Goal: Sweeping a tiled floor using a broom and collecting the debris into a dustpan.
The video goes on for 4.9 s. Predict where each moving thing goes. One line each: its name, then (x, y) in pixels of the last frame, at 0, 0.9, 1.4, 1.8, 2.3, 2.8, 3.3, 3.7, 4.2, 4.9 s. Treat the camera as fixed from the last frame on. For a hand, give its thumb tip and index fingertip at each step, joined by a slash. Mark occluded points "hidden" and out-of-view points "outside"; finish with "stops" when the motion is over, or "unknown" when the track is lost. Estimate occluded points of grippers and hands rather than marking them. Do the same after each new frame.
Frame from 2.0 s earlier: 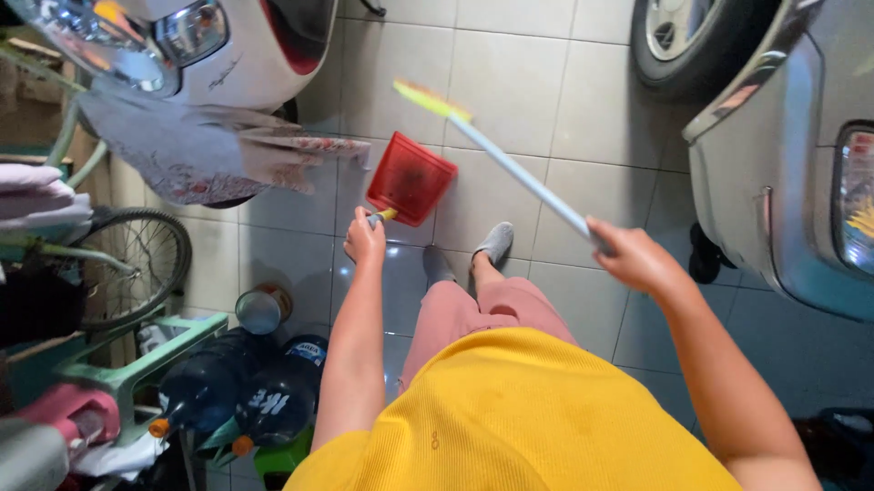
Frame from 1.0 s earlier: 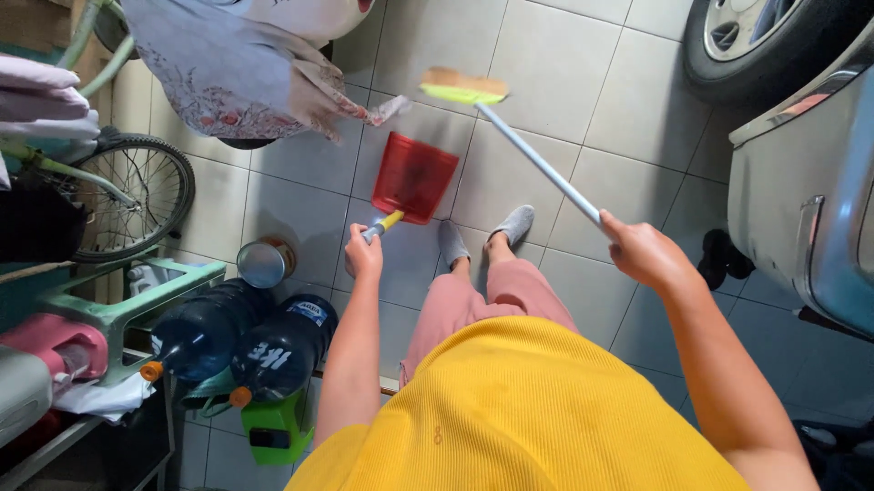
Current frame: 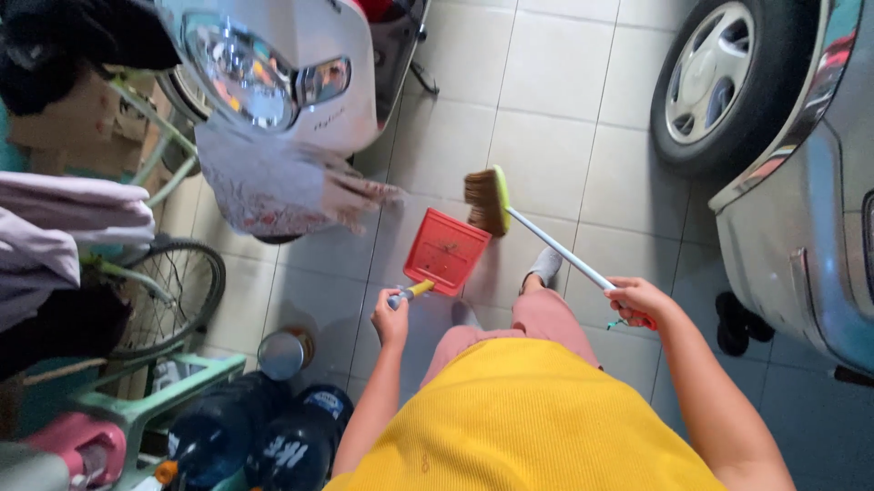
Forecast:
red long-handled dustpan: (444, 255) (581, 40) outside outside outside outside outside outside outside outside
broom with lime-green head and pale handle: (530, 226) (660, 141) (658, 18) outside (624, 30) outside (683, 13) outside outside outside
left hand: (402, 299)/(398, 293) (523, 79)/(519, 70) outside outside outside outside outside outside outside outside
right hand: (606, 292)/(605, 281) (640, 220)/(640, 202) (705, 115)/(701, 97) (727, 22)/(723, 16) (713, 41)/(693, 46) outside (754, 96)/(750, 83) outside outside/(722, 3) outside

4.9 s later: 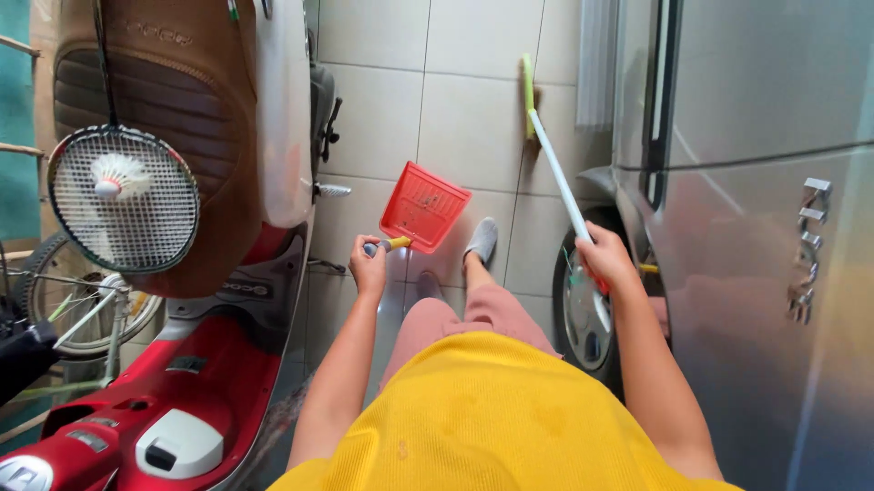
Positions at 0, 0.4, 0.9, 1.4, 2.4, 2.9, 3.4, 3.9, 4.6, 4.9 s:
red long-handled dustpan: (422, 210) (427, 166) (424, 157) (407, 170) (416, 62) outside outside (417, 0) (424, 7) (420, 8)
broom with lime-green head and pale handle: (550, 155) (545, 78) (484, 155) (481, 184) (547, 112) (553, 95) (541, 59) outside outside outside
left hand: (381, 249)/(378, 242) (408, 198)/(406, 191) (405, 183)/(404, 175) (375, 212)/(373, 204) (359, 168)/(355, 157) (326, 70)/(323, 59) (324, 60)/(321, 48) (348, 73)/(346, 62) (360, 72)/(359, 61) (362, 72)/(360, 61)
right hand: (579, 247)/(580, 231) (567, 180)/(580, 154) (591, 288)/(585, 247) (558, 276)/(555, 256) (580, 205)/(582, 189) (550, 211)/(566, 195) (542, 154)/(552, 141) (558, 94)/(572, 62) (568, 22)/outside (555, 35)/(573, 13)

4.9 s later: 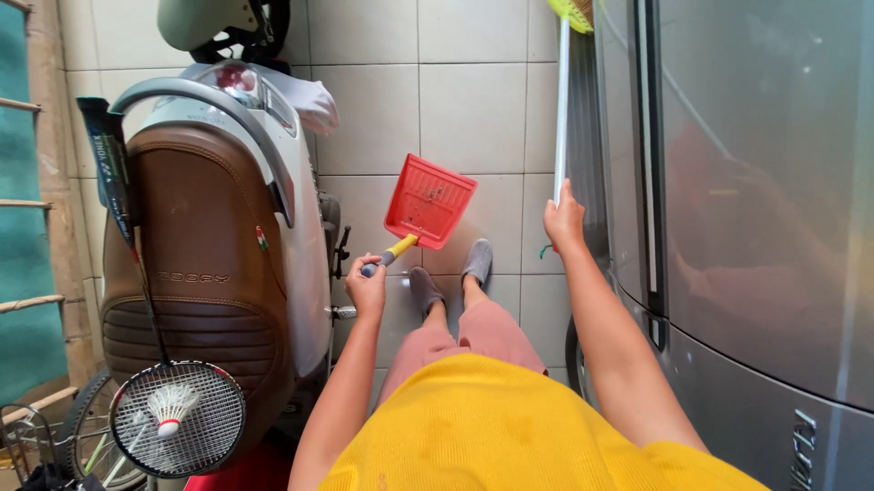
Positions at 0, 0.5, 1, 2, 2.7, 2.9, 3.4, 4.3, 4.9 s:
red long-handled dustpan: (427, 205) (420, 200) (421, 198) (430, 212) (409, 218) (408, 202) (406, 148) (408, 151) (406, 142)
broom with lime-green head and pale handle: (563, 79) (567, 69) outside (587, 117) (558, 178) (553, 108) outside outside outside
left hand: (381, 268)/(378, 260) (384, 262)/(383, 254) (385, 269)/(383, 261) (392, 256)/(389, 251) (388, 250)/(384, 243) (380, 239)/(375, 233) (394, 202)/(390, 197) (399, 213)/(396, 208) (409, 217)/(406, 211)
right hand: (551, 204)/(565, 181) (566, 188)/(579, 167) (581, 79)/(595, 59) (585, 261)/(596, 234) (571, 331)/(582, 305) (563, 243)/(572, 216) (582, 122)/(595, 100) (559, 29)/(569, 7) (558, 35)/(571, 11)

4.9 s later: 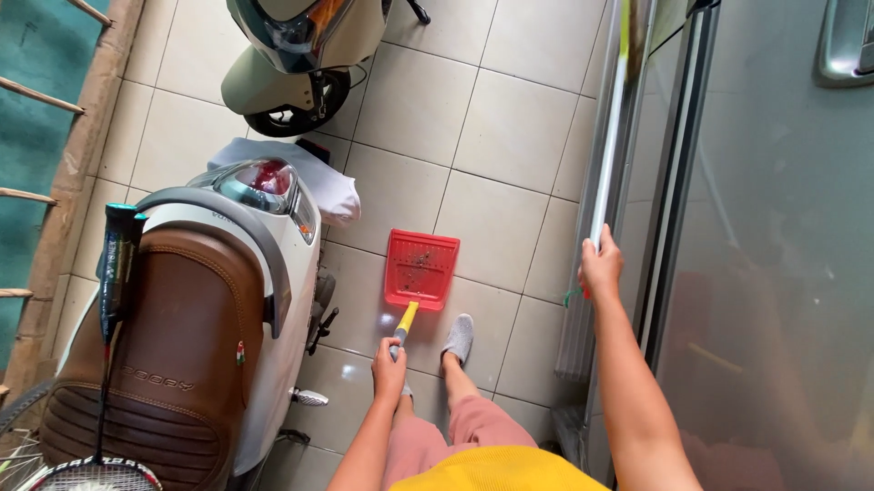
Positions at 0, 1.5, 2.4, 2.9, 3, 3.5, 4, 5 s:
red long-handled dustpan: (419, 274) (413, 279) (380, 350) (382, 369) (384, 369) (386, 367) (380, 363) (387, 340)
broom with lime-green head and pale handle: (616, 109) (597, 115) (365, 324) (406, 291) (427, 285) (399, 316) (474, 298) (492, 290)
left hand: (400, 350)/(399, 343) (404, 353)/(400, 346) (356, 443)/(357, 428) (354, 457)/(355, 442) (355, 455)/(356, 440) (355, 443)/(357, 428) (348, 433)/(350, 417) (356, 406)/(358, 392)
right hand: (586, 244)/(603, 224) (576, 230)/(594, 212) (457, 411)/(454, 413) (470, 361)/(473, 342) (487, 359)/(492, 341) (469, 417)/(472, 385) (533, 386)/(538, 361) (533, 366)/(528, 343)

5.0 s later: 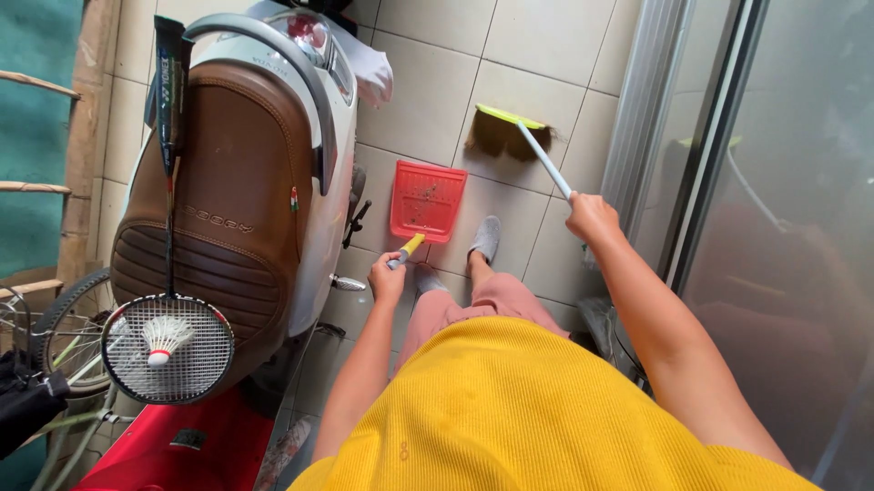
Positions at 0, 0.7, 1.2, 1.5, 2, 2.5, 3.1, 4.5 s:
red long-handled dustpan: (426, 206) (441, 188) (421, 185) (411, 185) (409, 173) (422, 159) (431, 141) (423, 143)
broom with lime-green head and pale handle: (535, 146) (543, 105) (542, 159) (525, 110) (421, 116) (469, 50) (426, 69) (523, 51)
left hand: (398, 267)/(399, 255) (406, 247)/(407, 234) (393, 237)/(395, 224) (383, 236)/(385, 223) (379, 235)/(381, 224) (396, 224)/(394, 213) (411, 214)/(407, 205) (394, 205)/(394, 196)
right hand: (575, 219)/(570, 201) (574, 193)/(575, 169) (596, 233)/(598, 213) (562, 204)/(565, 181) (519, 185)/(506, 174) (537, 123)/(535, 114) (486, 108)/(483, 103) (564, 138)/(573, 125)

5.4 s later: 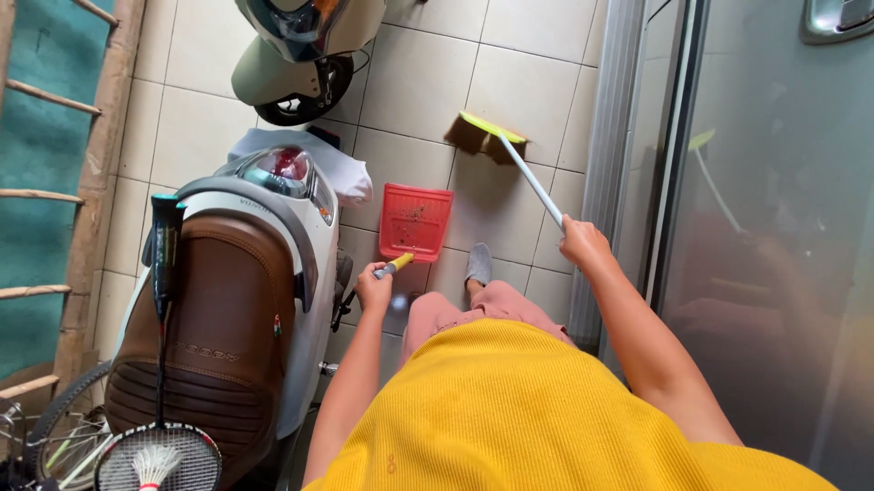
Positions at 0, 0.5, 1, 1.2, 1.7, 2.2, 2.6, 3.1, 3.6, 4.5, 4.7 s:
red long-handled dustpan: (414, 226) (416, 185) (412, 172) (413, 173) (411, 176) (407, 171) (408, 170) (405, 173) (408, 175) (423, 163) (432, 161)
broom with lime-green head and pale handle: (522, 166) (545, 204) (527, 268) (536, 363) (528, 213) (537, 128) (562, 130) (572, 72) (550, 115) (582, 69) (559, 106)
left hand: (385, 277)/(385, 265) (384, 230)/(387, 219) (380, 209)/(385, 200) (377, 211)/(382, 202) (368, 218)/(371, 207) (370, 210)/(373, 201) (373, 208)/(377, 198) (370, 211)/(375, 202) (375, 208)/(378, 199) (397, 210)/(394, 201) (403, 210)/(401, 201)
right hand: (565, 244)/(564, 224) (585, 276)/(588, 255) (530, 403)/(548, 375) (509, 427)/(527, 421) (498, 261)/(498, 262) (516, 275)/(534, 252) (522, 251)/(542, 234) (540, 193)/(562, 175) (529, 249)/(547, 230) (557, 179)/(573, 168) (549, 182)/(555, 176)

